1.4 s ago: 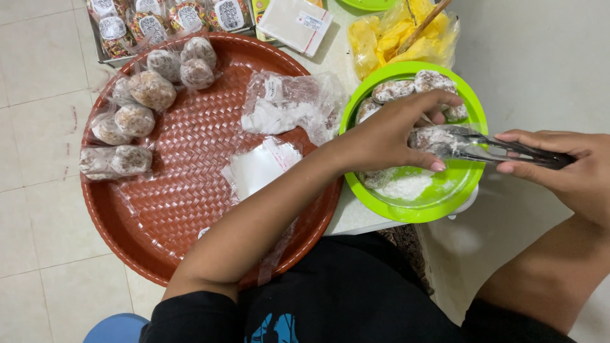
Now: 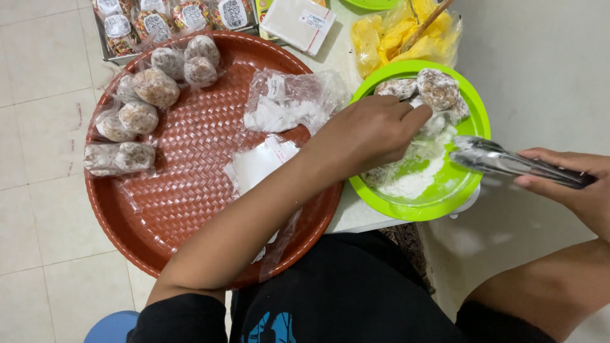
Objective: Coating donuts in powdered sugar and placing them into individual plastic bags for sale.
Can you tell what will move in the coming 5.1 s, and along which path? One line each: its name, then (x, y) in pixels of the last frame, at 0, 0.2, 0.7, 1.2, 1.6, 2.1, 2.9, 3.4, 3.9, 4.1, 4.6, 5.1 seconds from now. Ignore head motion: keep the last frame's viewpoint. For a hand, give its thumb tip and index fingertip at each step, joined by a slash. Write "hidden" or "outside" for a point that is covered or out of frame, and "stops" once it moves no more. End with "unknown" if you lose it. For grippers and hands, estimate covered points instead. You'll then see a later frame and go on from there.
metal tongs: (519, 165) (495, 169) (495, 162) (499, 167) (490, 163) (491, 161) (496, 162) (467, 169) (448, 190) stops
clear plastic bag: (424, 141) (417, 141) (416, 139) (414, 134) (408, 129) (397, 128) (405, 133) (399, 129) (402, 130) (412, 132) (409, 145) (408, 122)
powdered sugar donut: hidden hidden hidden (410, 130) (402, 125) (390, 123) (401, 131) (396, 126) (398, 127) (407, 130) (409, 145) (404, 125)
left hand: (392, 125)/(409, 125) (389, 136)/(404, 124) (395, 143)/(404, 131) (398, 145)/(402, 126) (405, 142)/(402, 114) (403, 135)/(396, 102) (411, 150)/(410, 101) (407, 139)/(404, 100) (407, 138)/(403, 96) (415, 146)/(414, 97) (411, 156)/(409, 106) (398, 145)/(396, 104)
right hand: (518, 179)/(516, 157) (497, 182)/(495, 159) (497, 171)/(500, 150) (497, 177)/(498, 155) (487, 173)/(486, 156) (489, 171)/(492, 152) (490, 173)/(498, 151) (459, 189)/(474, 152) (480, 161)/(480, 136) (451, 146)/(460, 116) (474, 120)/(476, 108) (509, 114)/(513, 106)

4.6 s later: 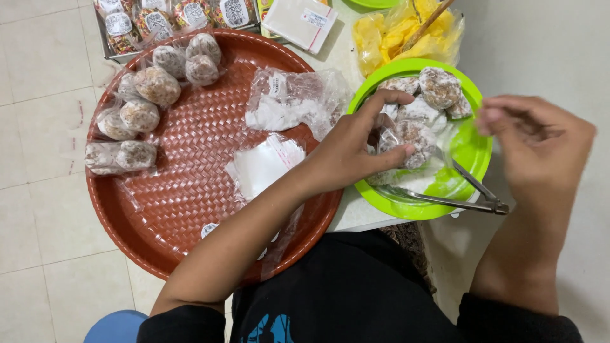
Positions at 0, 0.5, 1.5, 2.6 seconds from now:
clear plastic bag: (410, 143) (409, 119) (247, 174) (216, 191)
powdered sugar donut: (410, 143) (405, 122) (250, 176) (210, 191)
left hand: (412, 153)/(411, 103) (399, 143)/(397, 101) (264, 192)/(253, 160) (215, 191)/(221, 165)
right hand: (475, 118)/(477, 105) (510, 111)/(514, 104) (431, 161)/(451, 126) (461, 144)/(487, 114)

